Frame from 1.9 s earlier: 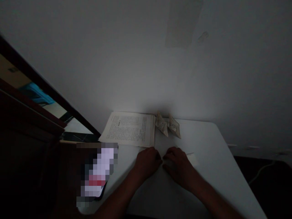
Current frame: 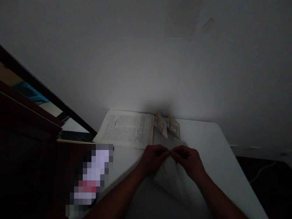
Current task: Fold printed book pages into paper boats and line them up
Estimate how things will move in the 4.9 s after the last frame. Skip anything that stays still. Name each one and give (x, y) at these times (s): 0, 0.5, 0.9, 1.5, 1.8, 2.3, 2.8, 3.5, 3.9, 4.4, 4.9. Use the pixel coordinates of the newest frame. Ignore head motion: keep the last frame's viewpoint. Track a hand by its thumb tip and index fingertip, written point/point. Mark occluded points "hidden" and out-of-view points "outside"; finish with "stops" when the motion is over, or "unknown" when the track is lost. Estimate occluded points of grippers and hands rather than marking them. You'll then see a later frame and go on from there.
partly folded printed book page: (170, 176) (169, 174) (168, 171) (169, 171) (170, 169) (171, 168) (172, 162) (171, 151) (170, 145) (169, 143) (159, 134)
left hand: (169, 153)/(169, 155) (169, 152)/(169, 155) (169, 151)/(169, 155) (168, 151)/(168, 156) (167, 151)/(168, 156) (168, 152)/(167, 158) (168, 151)/(165, 157) (169, 154)/(165, 159) (168, 153)/(165, 161) (168, 152)/(163, 160) (161, 143)/(159, 157)
right hand: (171, 153)/(172, 154) (171, 154)/(171, 154) (171, 153)/(171, 155) (171, 154)/(171, 154) (171, 154)/(175, 158) (172, 155)/(178, 161) (173, 154)/(176, 160) (173, 154)/(174, 158) (171, 156)/(173, 160) (171, 158)/(175, 163) (177, 153)/(175, 144)

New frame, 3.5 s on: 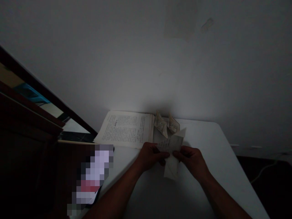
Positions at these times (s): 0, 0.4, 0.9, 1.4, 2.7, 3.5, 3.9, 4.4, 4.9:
partly folded printed book page: (172, 151) (170, 145) (169, 143) (159, 134) (157, 140) (154, 139) (151, 141) (152, 143) (154, 145)
left hand: (169, 154)/(166, 159) (168, 153)/(165, 161) (168, 152)/(164, 160) (162, 143)/(159, 157) (166, 148)/(167, 158) (167, 149)/(166, 160) (167, 149)/(165, 162) (167, 149)/(165, 162) (167, 151)/(168, 160)
right hand: (173, 154)/(175, 157) (172, 156)/(174, 160) (171, 158)/(175, 163) (177, 153)/(175, 144) (173, 153)/(179, 149) (173, 151)/(174, 157) (172, 154)/(173, 159) (172, 155)/(173, 161) (172, 153)/(172, 156)

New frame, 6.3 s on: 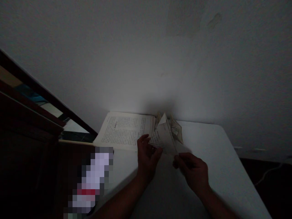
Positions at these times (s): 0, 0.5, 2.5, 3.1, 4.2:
partly folded printed book page: (164, 137) (153, 146) (177, 172) (180, 175) (178, 176)
left hand: (161, 148)/(149, 136) (160, 151)/(150, 138) (163, 150)/(167, 147) (167, 153)/(169, 152) (166, 151)/(170, 152)
right hand: (175, 157)/(175, 160) (171, 166)/(169, 166) unknown

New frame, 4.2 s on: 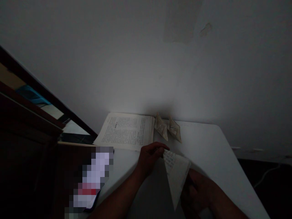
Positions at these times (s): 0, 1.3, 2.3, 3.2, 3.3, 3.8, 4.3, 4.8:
partly folded printed book page: (176, 172) (163, 149) (165, 148) (163, 148) (163, 148) stops
left hand: (165, 149)/(168, 150) (147, 136)/(149, 137) (148, 137)/(150, 138) (163, 153)/(161, 145) (164, 153)/(162, 146) (163, 149)/(161, 145) (166, 153)/(164, 145) (167, 155)/(165, 146)
right hand: (197, 214)/(167, 181) (168, 179)/(182, 141) (172, 174)/(184, 143) (178, 160)/(182, 149) (178, 159)/(181, 150) (175, 159)/(175, 151) (177, 158)/(174, 151) (176, 157)/(173, 157)

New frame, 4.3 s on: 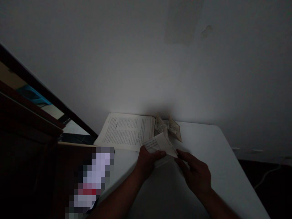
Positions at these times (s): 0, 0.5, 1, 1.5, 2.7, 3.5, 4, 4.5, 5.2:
partly folded printed book page: (161, 147) (161, 148) (161, 151) (163, 152) (168, 152) (167, 152) (165, 152) (163, 152) (165, 153)
left hand: (166, 154)/(165, 146) (167, 155)/(165, 146) (168, 155)/(164, 150) (171, 157)/(168, 151) (160, 145)/(156, 148) (163, 149)/(165, 150) (171, 158)/(172, 154) (170, 158)/(168, 153) (166, 152)/(165, 150)
right hand: (178, 159)/(175, 152) (176, 158)/(173, 157) (176, 157)/(173, 159) (176, 157)/(175, 168) (179, 154)/(180, 166) (179, 156)/(180, 167) (177, 157)/(178, 168) (172, 160)/(175, 170) (174, 161)/(178, 173)

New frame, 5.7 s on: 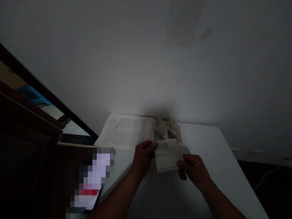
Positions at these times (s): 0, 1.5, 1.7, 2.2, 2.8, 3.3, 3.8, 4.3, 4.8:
partly folded printed book page: (167, 155) (163, 152) (161, 155) (168, 147) (162, 149) (164, 149) (165, 150) (166, 152) (166, 163)
left hand: (157, 143)/(156, 146) (169, 156)/(166, 158) (171, 158)/(169, 158) (156, 146)/(160, 139) (169, 155)/(166, 152) (165, 149)/(165, 148) (159, 144)/(160, 145) (153, 141)/(153, 142) (166, 163)/(166, 158)
right hand: (178, 161)/(182, 171) (172, 161)/(171, 171) (174, 160)/(173, 160) (182, 157)/(180, 150) (174, 157)/(174, 151) (174, 156)/(174, 158) (175, 156)/(175, 158) (177, 156)/(177, 159) (176, 164)/(176, 168)

